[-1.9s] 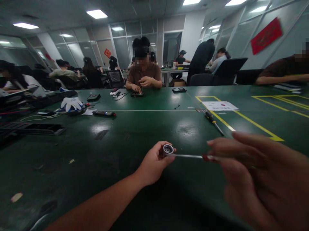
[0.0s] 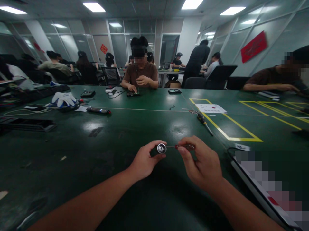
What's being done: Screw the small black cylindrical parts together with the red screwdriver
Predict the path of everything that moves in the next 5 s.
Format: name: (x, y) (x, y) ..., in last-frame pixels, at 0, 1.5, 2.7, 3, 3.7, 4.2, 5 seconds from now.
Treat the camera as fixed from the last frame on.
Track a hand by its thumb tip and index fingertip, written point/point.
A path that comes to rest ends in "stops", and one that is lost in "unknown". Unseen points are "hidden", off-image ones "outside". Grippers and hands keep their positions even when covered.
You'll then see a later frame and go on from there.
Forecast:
small black cylinder with silver rim: (161, 149) (156, 146) stops
red screwdriver: (179, 147) (176, 139) (169, 146) (172, 144) (171, 146) (172, 145) (176, 138)
left hand: (166, 155)/(167, 144) (158, 149)/(161, 140) (156, 148)/(160, 139) stops
right hand: (180, 147)/(178, 147) (180, 133)/(177, 136) (170, 148)/(166, 144) (174, 144)/(171, 142) (172, 147)/(168, 145) (172, 144)/(169, 145) (183, 132)/(180, 135)

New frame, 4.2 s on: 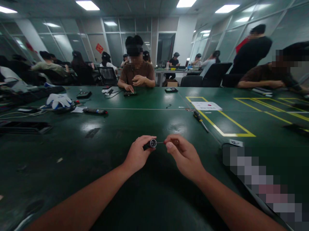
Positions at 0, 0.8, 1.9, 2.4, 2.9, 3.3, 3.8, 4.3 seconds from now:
red screwdriver: (167, 142) (172, 136) (167, 142) (169, 139) (169, 144) (170, 140) (170, 141) (169, 143)
right hand: (168, 142)/(164, 143) (178, 130)/(175, 133) (169, 142)/(166, 139) (171, 137)/(168, 136) (172, 137)/(166, 142) (173, 133)/(169, 137) (172, 135)/(169, 140) (171, 139)/(169, 143)

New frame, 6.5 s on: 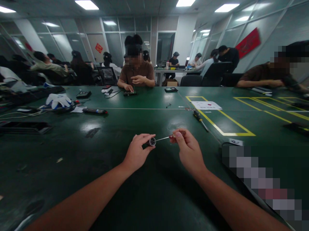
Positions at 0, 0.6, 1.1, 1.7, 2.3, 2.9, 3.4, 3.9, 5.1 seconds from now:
small black cylinder with silver rim: (151, 142) (150, 142) (150, 143) (149, 140) (149, 140) (149, 141) (151, 141) (151, 143) (144, 134)
left hand: (152, 146)/(156, 135) (151, 145)/(155, 135) (150, 145)/(156, 135) (150, 143)/(154, 133) (151, 144)/(154, 133) (150, 145)/(155, 134) (151, 144)/(156, 134) (150, 144)/(157, 136) (146, 137)/(147, 127)
right hand: (177, 131)/(173, 133) (172, 135)/(166, 137) (175, 129)/(170, 134) (177, 128)/(172, 132) (174, 131)/(169, 133) (171, 133)/(169, 135) (180, 126)/(178, 133) (175, 130)/(170, 133) (180, 128)/(175, 132)

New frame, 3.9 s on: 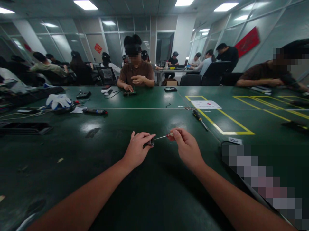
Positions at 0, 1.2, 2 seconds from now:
small black cylinder with silver rim: (150, 142) (144, 133) hidden
left hand: (150, 143)/(156, 136) (146, 136)/(147, 126) (148, 139)/(148, 139)

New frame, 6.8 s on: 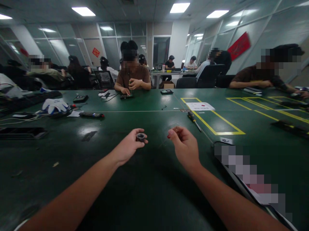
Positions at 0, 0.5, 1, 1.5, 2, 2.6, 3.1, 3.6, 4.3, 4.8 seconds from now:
small black cylinder with silver rim: (140, 138) (151, 149) (150, 148) (148, 144) stops
red screwdriver: (170, 136) (169, 140) (163, 145) (164, 144) (163, 144) (161, 146) (163, 144) (162, 145) stops
left hand: (144, 145)/(143, 131) (154, 155)/(155, 143) (153, 153)/(154, 142) (150, 149)/(150, 138) stops
right hand: (170, 130)/(170, 133) (174, 136)/(171, 133) (161, 144)/(161, 140) (164, 144)/(162, 144) (163, 144)/(161, 144) (161, 147)/(159, 146) (163, 144)/(160, 145) (161, 146)/(159, 146) stops

